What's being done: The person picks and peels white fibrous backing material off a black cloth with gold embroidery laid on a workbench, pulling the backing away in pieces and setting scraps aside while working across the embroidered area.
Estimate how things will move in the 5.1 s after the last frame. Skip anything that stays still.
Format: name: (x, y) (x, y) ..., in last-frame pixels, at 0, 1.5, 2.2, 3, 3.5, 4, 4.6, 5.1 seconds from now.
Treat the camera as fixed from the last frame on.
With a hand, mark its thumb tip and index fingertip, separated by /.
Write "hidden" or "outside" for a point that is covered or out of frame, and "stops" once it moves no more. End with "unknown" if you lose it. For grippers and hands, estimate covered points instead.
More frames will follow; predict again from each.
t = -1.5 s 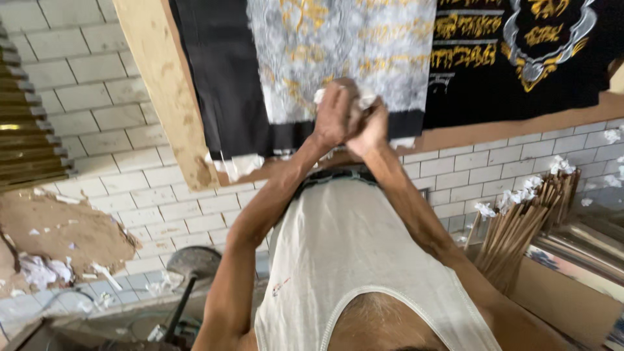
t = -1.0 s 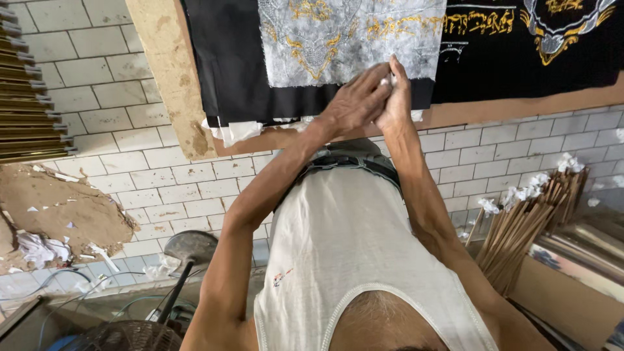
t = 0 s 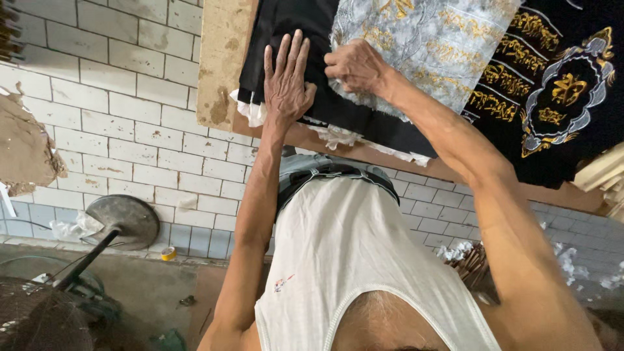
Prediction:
wad of white backing scraps: (336, 60) (348, 75) (373, 112) (359, 105) (382, 107) (366, 110) (384, 102) (437, 97)
left hand: (307, 83)/(304, 38) (330, 59)/(327, 24) (345, 109)/(353, 60) (337, 94)/(352, 65) (342, 97)/(355, 64) (358, 94)/(354, 55) (345, 113)/(356, 64) (343, 108)/(354, 66)
right hand: (346, 77)/(346, 75) (346, 76)/(348, 68) (364, 110)/(371, 100) (352, 103)/(371, 110) (374, 104)/(381, 106) (359, 113)/(368, 102) (378, 100)/(389, 95) (428, 92)/(437, 89)

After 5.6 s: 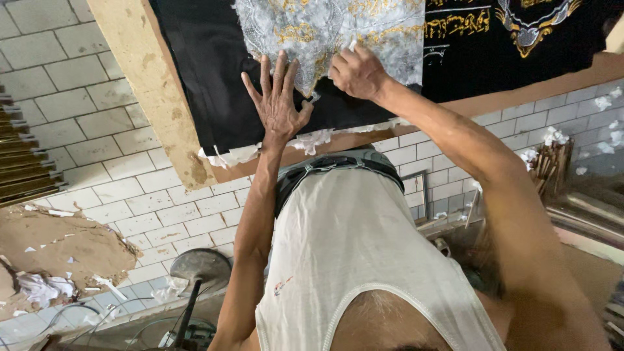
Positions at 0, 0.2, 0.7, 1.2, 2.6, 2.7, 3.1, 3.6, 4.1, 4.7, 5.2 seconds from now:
wad of white backing scraps: (349, 49) (340, 49) (351, 51) (369, 69) (437, 92) (414, 90) (418, 78) (452, 109) (324, 98) (329, 95) (338, 117)
left hand: (308, 103)/(295, 60) (311, 101)/(296, 59) (322, 68)/(319, 34) (347, 57)/(342, 20) (334, 61)/(331, 30) (332, 62)/(330, 31) (334, 61)/(331, 30) (314, 63)/(317, 40) (272, 120)/(248, 91) (276, 118)/(252, 90) (279, 118)/(255, 90)
right hand: (332, 65)/(339, 65) (339, 34)/(349, 42) (344, 49)/(355, 31) (360, 66)/(365, 45) (428, 88)/(433, 80) (396, 91)/(414, 86) (413, 75)/(421, 78) (450, 108)/(453, 109) (312, 105)/(323, 89) (319, 99)/(329, 89) (331, 113)/(335, 111)

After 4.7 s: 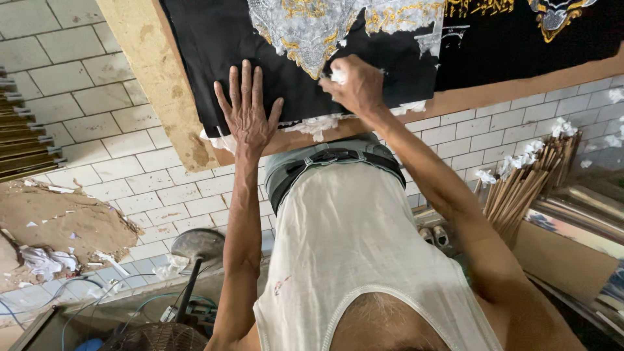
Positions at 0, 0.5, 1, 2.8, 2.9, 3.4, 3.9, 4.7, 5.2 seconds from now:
black cloth with gold embroidery: (304, 54) (304, 54) (304, 54) (533, 17) (539, 29) (528, 32) stops
wad of white backing scraps: (338, 76) (347, 100) (403, 131) hidden hidden hidden hidden hidden hidden
wad of white backing scraps: hidden hidden hidden hidden hidden hidden (306, 35) (294, 96) (353, 22)
left hand: (282, 99)/(257, 68) (284, 99)/(260, 68) (266, 122)/(240, 90) (227, 137)/(226, 131) (224, 137)/(223, 130) (235, 117)/(235, 108) (276, 86)/(242, 54) (279, 55)/(254, 18) (291, 54)/(257, 14)
right hand: (328, 80)/(338, 70) (339, 95)/(343, 94) (409, 137)/(410, 142) outside outside (361, 84)/(368, 37) (281, 40)/(280, 30) (287, 63)/(282, 52) (345, 31)/(341, 14)

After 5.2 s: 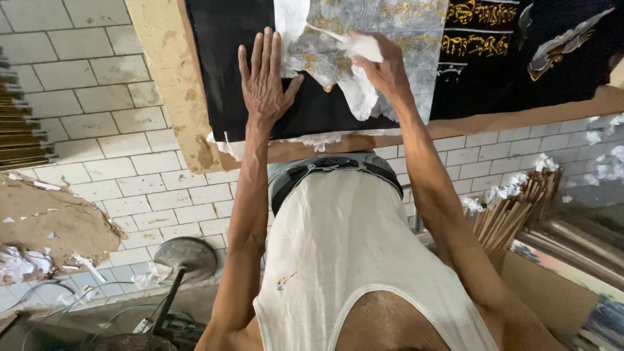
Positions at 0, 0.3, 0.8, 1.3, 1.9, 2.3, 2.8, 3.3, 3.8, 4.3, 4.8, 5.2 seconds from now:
wad of white backing scraps: (363, 49) (394, 67) (340, 61) (385, 79) (400, 67) (473, 111) (410, 81) (448, 102) (392, 119) (449, 116) (417, 115) (395, 172)
left hand: (303, 72)/(276, 33) (298, 62)/(282, 27) (310, 73)/(308, 57) (312, 87)/(304, 50) (334, 95)/(325, 55) (333, 96)/(321, 52) (355, 58)/(361, 27) (359, 66)/(360, 31) (358, 111)/(362, 65) (362, 97)/(365, 60) (382, 110)/(388, 69) (398, 98)/(410, 64)
right hand: (355, 56)/(352, 41) (383, 95)/(377, 91) (336, 89)/(337, 63) (394, 63)/(396, 60) (405, 64)/(407, 58) (483, 116)/(488, 112) (356, 85)/(376, 75) (463, 102)/(469, 113) (377, 123)/(391, 109) (464, 116)/(468, 119) (406, 116)/(413, 103) (393, 166)/(386, 161)

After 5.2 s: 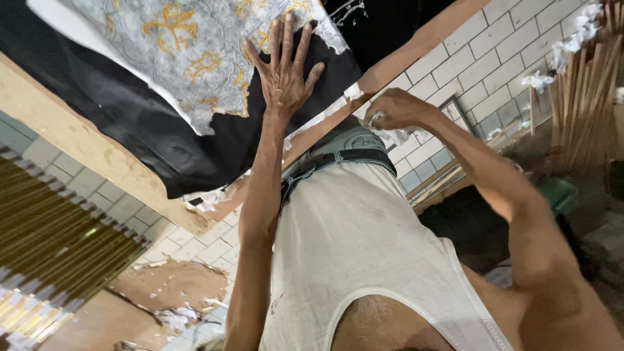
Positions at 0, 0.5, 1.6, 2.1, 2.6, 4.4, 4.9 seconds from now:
wad of white backing scraps: (382, 124) (251, 74) (193, 139) (197, 134) (196, 135) (105, 72) (67, 27)
left hand: (328, 60)/(311, 22) (283, 80)/(265, 56) (236, 98)/(192, 99) (250, 87)/(188, 92) (250, 90)/(188, 92) (120, 32)/(91, 14) outside
right hand: (376, 120)/(367, 118) (289, 57)/(268, 70) (216, 76)/(196, 62) (186, 40)/(186, 43) (202, 70)/(191, 67) outside outside

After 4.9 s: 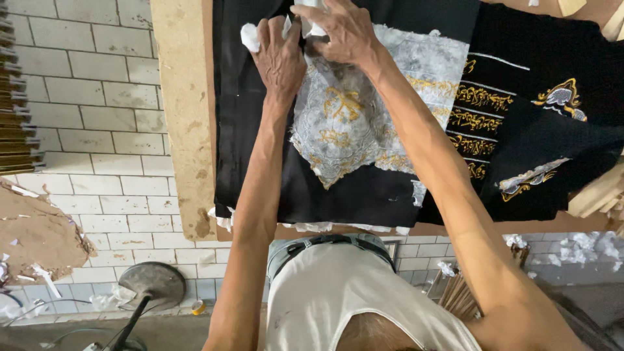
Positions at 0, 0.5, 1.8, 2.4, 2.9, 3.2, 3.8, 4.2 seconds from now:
wad of white backing scraps: (253, 37) (292, 39) hidden (251, 44) (258, 1) outside (254, 43) (255, 5)
left hand: (294, 41)/(296, 19) (348, 82)/(334, 33) unknown
right hand: (315, 39)/(300, 8) (343, 29)/(328, 31) (334, 36)/(339, 31) (339, 5)/(342, 17) (338, 12)/outside (390, 20)/(386, 24) (338, 62)/(335, 44) (326, 30)/(329, 28)

